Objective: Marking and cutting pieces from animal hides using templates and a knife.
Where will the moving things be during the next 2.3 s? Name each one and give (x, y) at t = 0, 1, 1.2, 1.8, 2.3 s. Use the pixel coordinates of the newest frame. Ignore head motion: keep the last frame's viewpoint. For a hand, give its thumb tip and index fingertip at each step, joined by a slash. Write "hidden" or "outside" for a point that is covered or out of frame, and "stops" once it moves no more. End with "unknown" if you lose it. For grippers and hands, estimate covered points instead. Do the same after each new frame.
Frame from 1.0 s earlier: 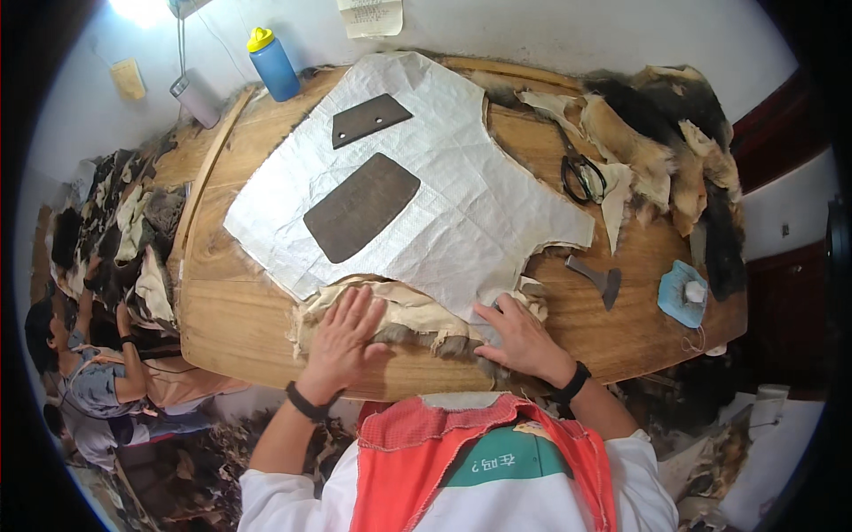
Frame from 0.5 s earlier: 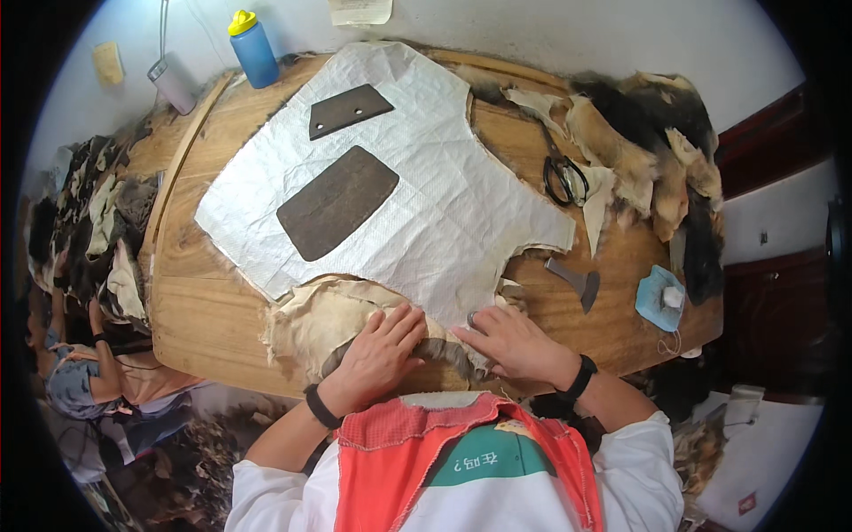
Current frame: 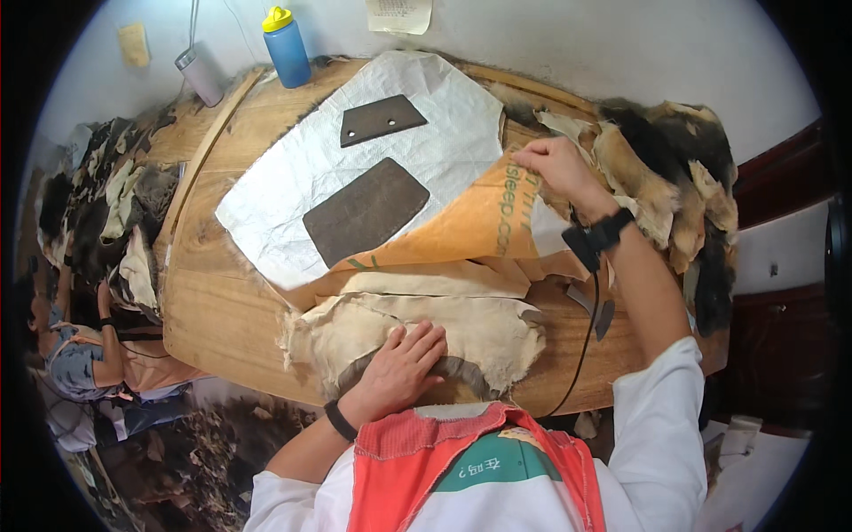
white woven template with orange underside: (406, 180) (427, 183) (427, 184) (411, 185) (411, 185)
hatchet-shaped metal knife: (595, 310) (581, 295) (574, 293) (520, 247) (522, 248)
left hand: (438, 380)/(443, 341) (451, 325)/(463, 274) (441, 307)/(444, 264) (438, 358)/(451, 335) (463, 353)/(468, 344)
right hand: (516, 160)/(517, 162) (579, 307)/(579, 288) (580, 303)/(575, 282) (497, 300)/(495, 258) (476, 330)/(478, 285)

